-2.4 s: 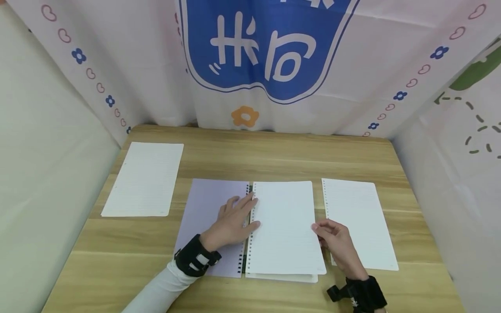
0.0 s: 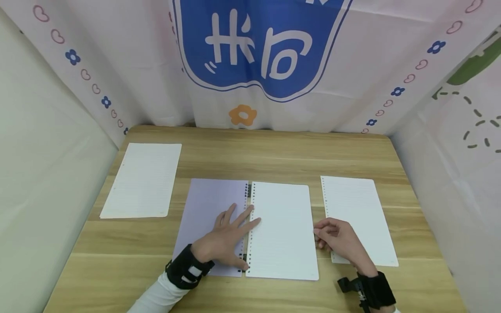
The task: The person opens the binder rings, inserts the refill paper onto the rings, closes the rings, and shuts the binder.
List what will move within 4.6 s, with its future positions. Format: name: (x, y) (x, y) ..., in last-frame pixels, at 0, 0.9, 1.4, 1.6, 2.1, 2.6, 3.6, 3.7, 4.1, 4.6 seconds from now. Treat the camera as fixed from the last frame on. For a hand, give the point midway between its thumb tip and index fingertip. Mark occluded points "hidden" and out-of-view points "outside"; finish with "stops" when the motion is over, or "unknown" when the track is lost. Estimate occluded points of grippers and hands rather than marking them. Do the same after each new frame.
white punched refill sheet: (355, 220) (355, 220) (355, 220) (355, 220) (358, 221) (354, 217) (304, 221) (300, 221) (290, 224) (284, 226)
left hand: (248, 243) (295, 223) (323, 240) (323, 242) (322, 242) (315, 214) (266, 212) (260, 211) (246, 202) (251, 203)
right hand: (308, 229) (364, 220) (372, 227) (374, 226) (383, 226) (375, 224) (324, 219) (320, 219) (309, 223) (304, 224)

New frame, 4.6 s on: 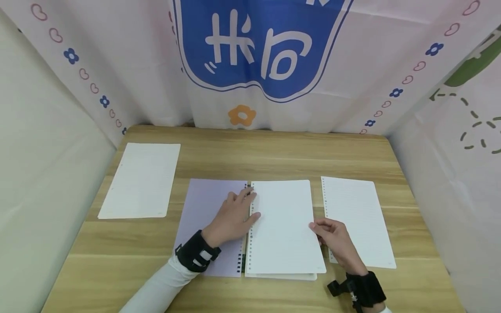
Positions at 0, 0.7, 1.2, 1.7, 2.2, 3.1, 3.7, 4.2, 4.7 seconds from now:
left hand: (251, 203) (252, 204) (251, 220) (248, 233) (248, 236) (277, 216) (318, 244) (317, 242) (316, 216)
right hand: (303, 224) (302, 225) (302, 226) (300, 228) (303, 228) (366, 227) (369, 229) (379, 224) (375, 223)

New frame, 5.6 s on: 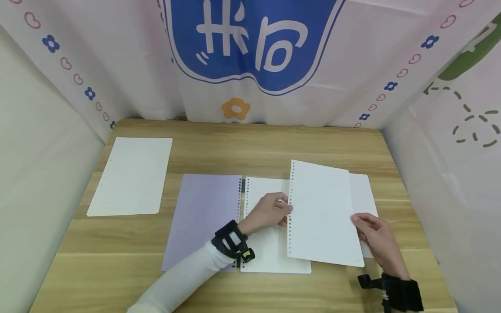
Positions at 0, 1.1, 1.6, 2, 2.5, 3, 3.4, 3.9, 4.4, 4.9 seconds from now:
white punched refill sheet: (323, 212) (285, 218) (280, 221) (278, 221) (278, 221) (278, 223) stops
left hand: (285, 207) (247, 202) (245, 202) (246, 202) (245, 200) (246, 199) (245, 203) (244, 226) (242, 229) (256, 218)
right hand: (343, 216) (305, 217) (298, 220) (298, 220) (298, 219) (298, 220) (298, 221) (297, 222) (305, 220) (328, 215)

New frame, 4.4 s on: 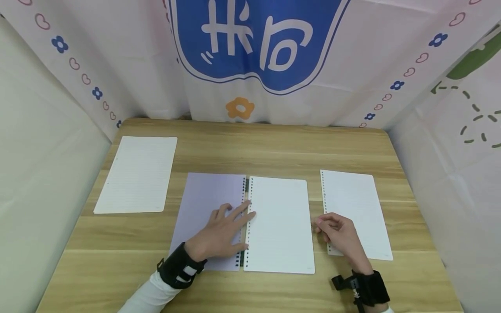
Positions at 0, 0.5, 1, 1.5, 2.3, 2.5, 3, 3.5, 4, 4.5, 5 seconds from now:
white punched refill sheet: (353, 214) (353, 214) (353, 214) (354, 215) (353, 210) (346, 210) (323, 211) (301, 221) (284, 221) (280, 224) (281, 223)
left hand: (245, 228) (260, 217) (307, 231) (319, 244) (316, 222) (307, 209) (284, 206) (264, 213) (245, 201) (247, 206) (248, 205)
right hand: (309, 220) (332, 215) (368, 225) (376, 225) (371, 220) (365, 219) (343, 220) (318, 214) (303, 214) (299, 216) (299, 214)

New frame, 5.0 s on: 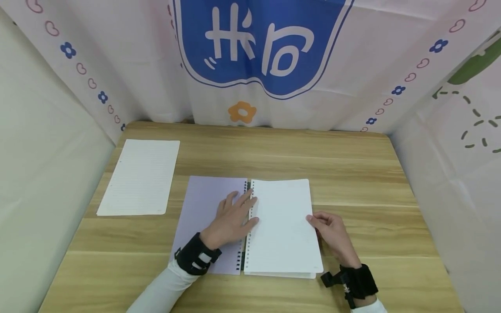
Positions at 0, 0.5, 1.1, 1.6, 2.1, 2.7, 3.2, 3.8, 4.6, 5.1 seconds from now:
white punched refill sheet: (142, 177) (142, 177) (142, 177) (142, 177) (142, 177) (142, 177) (142, 177) (142, 177) (147, 187) (145, 184)
left hand: (250, 208) (251, 207) (249, 233) (249, 233) (225, 204) (157, 173) (116, 176) (109, 185) (106, 186) (105, 183)
right hand: (300, 217) (300, 218) (300, 222) (304, 222) (273, 204) (186, 212) (162, 221) (166, 234) (166, 236) (163, 226)

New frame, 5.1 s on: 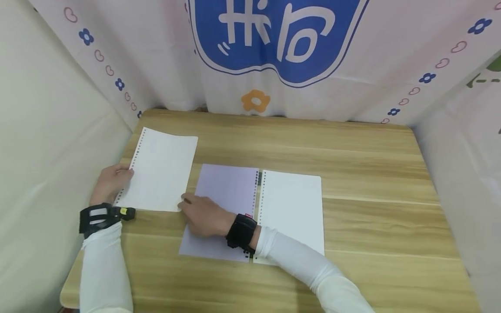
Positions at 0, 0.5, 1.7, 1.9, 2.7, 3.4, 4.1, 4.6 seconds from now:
white punched refill sheet: (159, 170) (164, 166) (230, 178) (246, 183) (290, 207) (293, 215) stops
left hand: (122, 167) (128, 165) (199, 174) (212, 180) (247, 191) (260, 195) (260, 202) (256, 220)
right hand: (176, 211) (183, 181) (253, 181) (268, 184) (309, 208) (313, 216) stops

